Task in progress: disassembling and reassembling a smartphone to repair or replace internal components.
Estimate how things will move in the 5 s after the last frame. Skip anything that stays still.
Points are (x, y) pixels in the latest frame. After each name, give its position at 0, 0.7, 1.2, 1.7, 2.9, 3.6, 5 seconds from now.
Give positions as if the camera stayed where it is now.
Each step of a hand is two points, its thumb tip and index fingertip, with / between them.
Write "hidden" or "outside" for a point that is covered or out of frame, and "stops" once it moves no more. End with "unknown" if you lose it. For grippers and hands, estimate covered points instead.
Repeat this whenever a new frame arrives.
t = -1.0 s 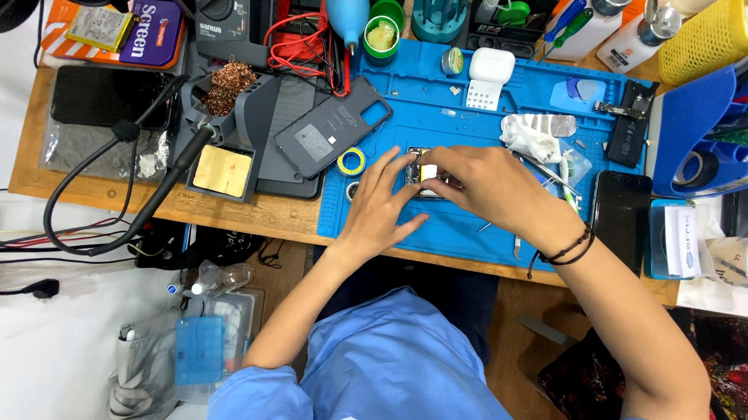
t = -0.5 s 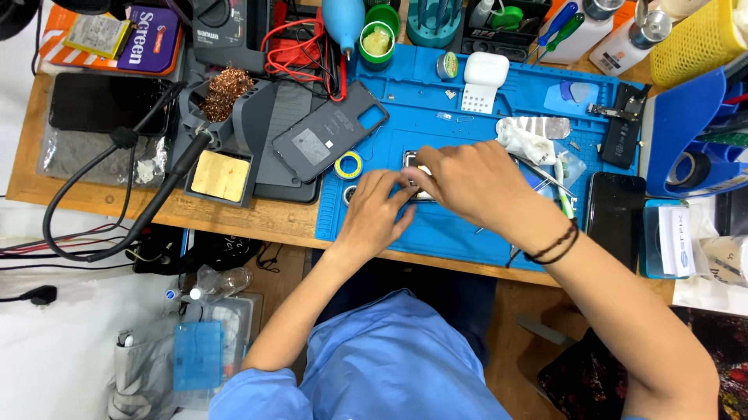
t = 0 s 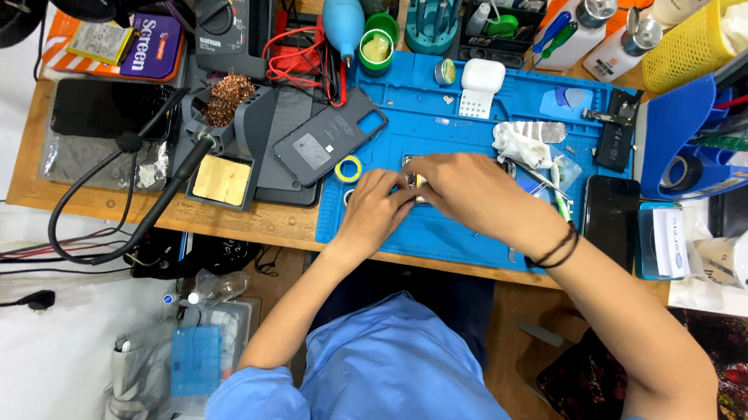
gray precision screwdriver: hidden (449, 154) (451, 113) (465, 127) (438, 156) hidden hidden
left hand: (410, 199)/(410, 194) (409, 199)/(410, 192) (401, 169)/(407, 160) (408, 156)/(410, 149) (372, 169)/(402, 163) (377, 169)/(408, 169) (406, 200)/(403, 189)
right hand: (425, 186)/(411, 171) (436, 159)/(422, 134) (441, 109)/(434, 96) (450, 122)/(454, 103) (432, 163)/(416, 149) (415, 173)/(408, 165) (417, 179)/(411, 176)

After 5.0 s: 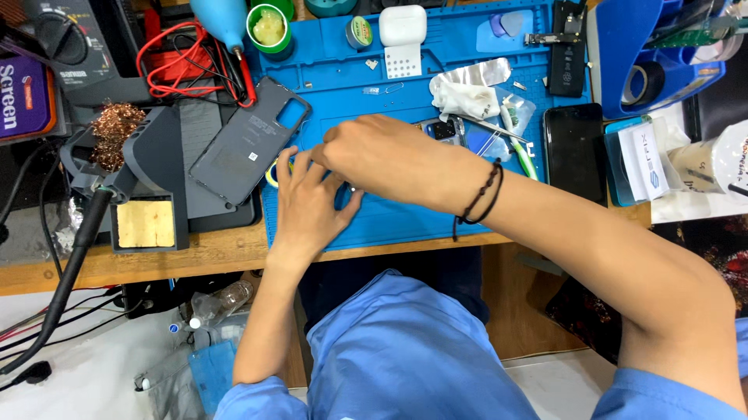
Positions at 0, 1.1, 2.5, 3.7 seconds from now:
opened smartphone with exposed battery: (427, 135) (427, 135) (376, 120) (374, 111)
gray precision screwdriver: hidden hidden (467, 73) (457, 91)
left hand: (353, 188)/(346, 178) (379, 192)/(364, 127) (351, 159)/(349, 132) (355, 148)/(353, 124)
right hand: (348, 170)/(342, 168) (376, 138)/(350, 128) (455, 84)/(428, 32) (447, 108)/(447, 23)

